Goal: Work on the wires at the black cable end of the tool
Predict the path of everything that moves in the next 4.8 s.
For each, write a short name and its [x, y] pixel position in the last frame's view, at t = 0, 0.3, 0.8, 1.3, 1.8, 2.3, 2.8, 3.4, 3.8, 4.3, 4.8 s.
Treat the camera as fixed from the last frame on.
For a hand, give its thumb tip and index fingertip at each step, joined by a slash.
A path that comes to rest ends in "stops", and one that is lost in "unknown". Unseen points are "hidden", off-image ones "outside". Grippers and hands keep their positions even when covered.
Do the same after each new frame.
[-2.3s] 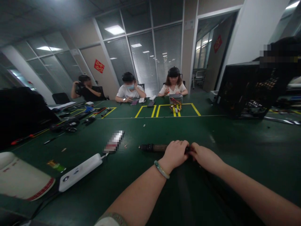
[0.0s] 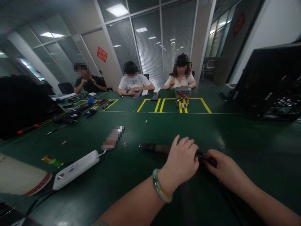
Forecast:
left hand: [197, 155]/[197, 148] [196, 158]/[198, 157] [196, 157]/[197, 156] [197, 160]/[198, 157] [197, 160]/[197, 158] [198, 160]/[197, 157] [199, 161]/[198, 157] [200, 162]/[199, 158] [198, 159]/[198, 156] stops
right hand: [205, 162]/[206, 164] [206, 162]/[206, 164] [211, 172]/[212, 174] [208, 160]/[204, 159] [206, 163]/[207, 165] [203, 160]/[203, 162] [204, 160]/[203, 162] [204, 161]/[203, 161] [203, 157]/[202, 158] stops

